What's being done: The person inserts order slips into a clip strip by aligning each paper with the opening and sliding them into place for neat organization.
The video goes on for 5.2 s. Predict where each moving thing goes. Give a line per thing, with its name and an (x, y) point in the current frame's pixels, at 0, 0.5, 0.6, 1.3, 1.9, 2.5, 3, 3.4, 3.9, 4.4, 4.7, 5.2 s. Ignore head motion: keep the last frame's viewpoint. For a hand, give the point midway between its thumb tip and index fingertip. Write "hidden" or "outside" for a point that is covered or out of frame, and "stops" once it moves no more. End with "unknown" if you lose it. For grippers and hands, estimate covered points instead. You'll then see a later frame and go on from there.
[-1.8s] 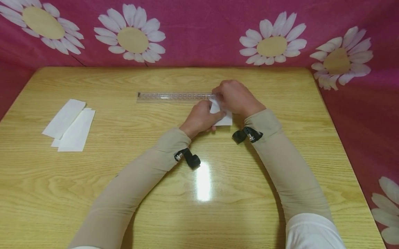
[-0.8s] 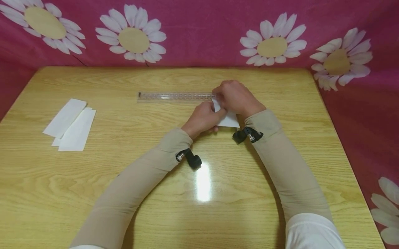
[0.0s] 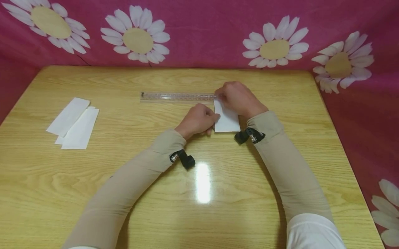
left hand: (219, 122) (219, 122) (218, 122) (212, 122) (190, 115) (169, 106) (150, 94) (131, 86) (110, 80) (91, 79) (85, 85) (82, 91)

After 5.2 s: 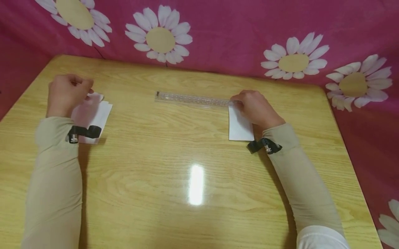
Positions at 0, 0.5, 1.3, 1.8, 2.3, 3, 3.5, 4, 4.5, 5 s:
white paper order slip: (80, 111) (80, 111) (80, 109) (80, 110) (81, 109) (82, 108) (83, 104) (83, 102) (83, 95) (87, 93)
left hand: (99, 85) (98, 95) (91, 102) (92, 104) (92, 102) (94, 99) (89, 100) (91, 99) (88, 90) (92, 91)

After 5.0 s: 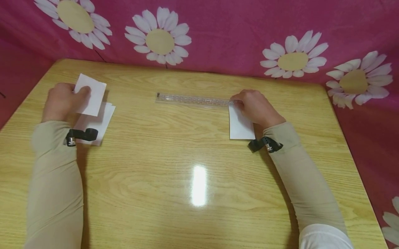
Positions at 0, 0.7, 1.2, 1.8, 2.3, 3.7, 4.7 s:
white paper order slip: (88, 95) (102, 96) (110, 96) (121, 96) (128, 98) (138, 104) (142, 105)
left hand: (93, 94) (104, 95) (112, 93) (125, 94) (134, 97) (141, 103) (147, 104)

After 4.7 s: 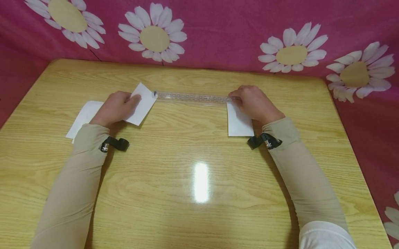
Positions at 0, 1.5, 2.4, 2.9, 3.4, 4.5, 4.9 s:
white paper order slip: (139, 104) (146, 108) (151, 109) (152, 108) (155, 108) (158, 108) (159, 108)
left hand: (144, 103) (153, 113) (157, 113) (161, 113) (163, 113) stops

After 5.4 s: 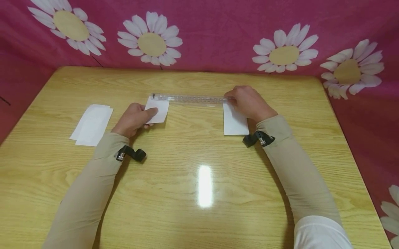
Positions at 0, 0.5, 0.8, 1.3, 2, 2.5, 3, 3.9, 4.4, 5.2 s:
white paper order slip: (156, 110) (157, 110) (158, 110) (160, 110) (162, 110) (164, 110) (166, 110) (169, 111) (172, 111) (174, 111)
left hand: (161, 114) (159, 113) (162, 114) (166, 114) (169, 115) (170, 115) (172, 115) (174, 116) (176, 116) (179, 116)

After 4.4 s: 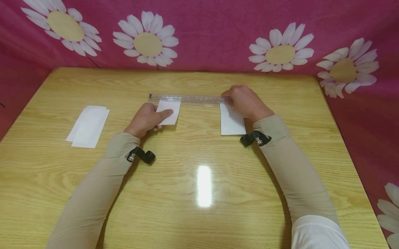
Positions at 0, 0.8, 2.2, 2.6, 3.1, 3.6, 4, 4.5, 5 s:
white paper order slip: (168, 111) (171, 111) (177, 111) (179, 111) (181, 111) (183, 111) (183, 111) (184, 112) (187, 112)
left hand: (173, 116) (175, 117) (180, 116) (183, 116) (185, 116) (187, 116) (187, 116) (188, 116) (191, 117)

